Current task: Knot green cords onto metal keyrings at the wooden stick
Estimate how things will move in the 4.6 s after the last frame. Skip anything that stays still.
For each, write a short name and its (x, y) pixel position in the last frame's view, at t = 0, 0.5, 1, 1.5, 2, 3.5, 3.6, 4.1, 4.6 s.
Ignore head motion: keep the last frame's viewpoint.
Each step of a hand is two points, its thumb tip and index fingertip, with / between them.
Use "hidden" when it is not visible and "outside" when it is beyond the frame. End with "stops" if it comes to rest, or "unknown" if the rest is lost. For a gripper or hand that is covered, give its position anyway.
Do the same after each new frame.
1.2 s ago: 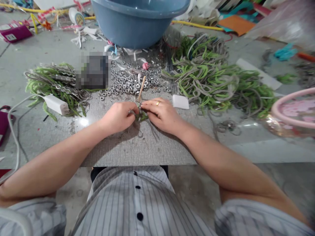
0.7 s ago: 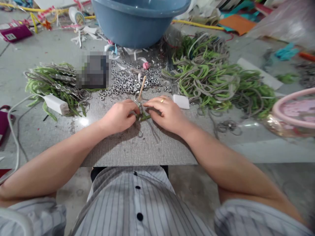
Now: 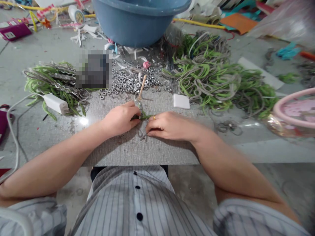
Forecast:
right hand: (148, 133)/(148, 136) (144, 113)/(146, 115) (142, 117)/(141, 119) (141, 118)/(140, 120) (139, 122)/(139, 122) (141, 121)/(139, 102) (141, 122)/(138, 100) (140, 118)/(138, 102) (144, 118)/(139, 102)

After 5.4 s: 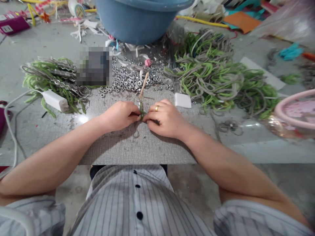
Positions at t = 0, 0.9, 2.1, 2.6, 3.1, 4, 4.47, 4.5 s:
left hand: (138, 118)/(138, 119) (144, 119)/(138, 114) (147, 133)/(140, 116) (137, 108)/(138, 111) (135, 108)/(136, 111) (140, 111)/(145, 108) (143, 112)/(144, 109) (143, 112)/(144, 109)
right hand: (147, 120)/(143, 123) (153, 110)/(145, 111) (153, 106)/(149, 107) (153, 109)/(145, 110) (140, 131)/(139, 131) (147, 106)/(148, 110) stops

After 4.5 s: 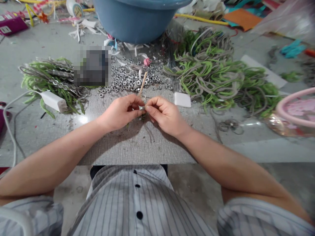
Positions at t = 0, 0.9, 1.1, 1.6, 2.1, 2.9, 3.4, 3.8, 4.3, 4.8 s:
left hand: (142, 112)/(143, 109) (136, 115)/(138, 116) (135, 116)/(139, 117) (138, 118)/(142, 122) (139, 120)/(139, 123) (138, 116)/(139, 120) (133, 119)/(141, 118) (131, 117)/(135, 119) (141, 117)/(141, 103) (142, 122)/(139, 102)
right hand: (144, 107)/(146, 110) (142, 123)/(143, 119) (143, 124)/(142, 120) (142, 125)/(142, 122) (143, 124)/(144, 121) (142, 126)/(143, 126) (143, 135)/(140, 136) (142, 128)/(139, 129) (145, 120)/(141, 106) (145, 120)/(139, 105)

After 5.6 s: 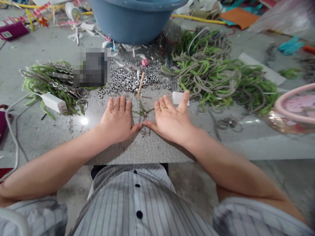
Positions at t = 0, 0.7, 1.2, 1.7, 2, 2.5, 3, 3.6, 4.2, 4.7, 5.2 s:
left hand: (140, 124)/(129, 101) (135, 113)/(137, 108) (130, 112)/(133, 115) (129, 116)/(131, 116) (124, 116)/(134, 115) (136, 118)/(130, 115) (131, 119)/(130, 119) (134, 118)/(130, 117) (129, 122)/(129, 126) (128, 124)/(127, 130) (131, 116)/(132, 118)
right hand: (143, 118)/(154, 102) (147, 110)/(141, 106) (145, 115)/(144, 115) (145, 116)/(139, 115) (148, 116)/(139, 114) (143, 119)/(142, 115) (142, 120)/(142, 116) (146, 118)/(143, 117) (146, 121)/(145, 123) (148, 125)/(148, 129) (144, 117)/(146, 118)

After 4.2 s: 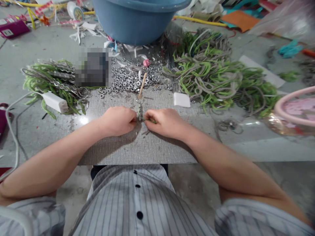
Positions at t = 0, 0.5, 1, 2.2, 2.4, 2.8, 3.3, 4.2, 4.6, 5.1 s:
keyring with knotted green and grey cords: (140, 115) (141, 116) (141, 114) (141, 114) (141, 114) (142, 113) (143, 114) (143, 112) (142, 107) (90, 74)
left hand: (130, 122)/(130, 126) (129, 125)/(127, 130) (133, 116)/(133, 118) (135, 117)/(135, 114) (134, 118)/(135, 114) (137, 116)/(134, 118) (131, 119)/(134, 118) (144, 117)/(137, 127) (148, 103)/(142, 115) (88, 50)/(94, 70)
right hand: (147, 122)/(146, 123) (149, 126)/(149, 129) (145, 117)/(147, 118) (148, 115)/(143, 114) (144, 116)/(142, 116) (143, 117)/(144, 119) (144, 117)/(145, 120) (145, 111)/(144, 114) (144, 119)/(136, 121) (144, 117)/(137, 117)

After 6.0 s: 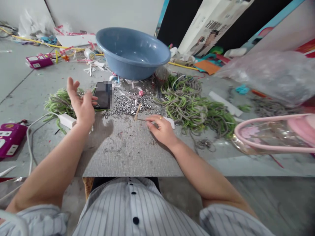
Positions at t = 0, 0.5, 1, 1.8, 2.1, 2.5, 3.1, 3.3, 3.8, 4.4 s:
bunch of loose green and grey cords: hidden hidden (176, 105) (143, 117) (140, 121) (140, 124) (140, 123) (140, 122) (140, 122) (140, 111)
left hand: (90, 90)/(71, 77) (118, 115)/(122, 102) (120, 116)/(125, 108) (132, 122)/(134, 124) (134, 124)/(133, 128) (132, 127)/(132, 131) (133, 126)/(130, 129) (134, 127)/(131, 130) (134, 127)/(129, 133) (124, 115)/(120, 119)
right hand: (148, 123)/(144, 121) (177, 108)/(191, 99) (168, 110)/(180, 97) (141, 133)/(135, 125) (137, 141)/(130, 137) (135, 143)/(130, 140) (143, 129)/(138, 128) (141, 132)/(135, 126) (139, 134)/(134, 125) (160, 113)/(166, 111)

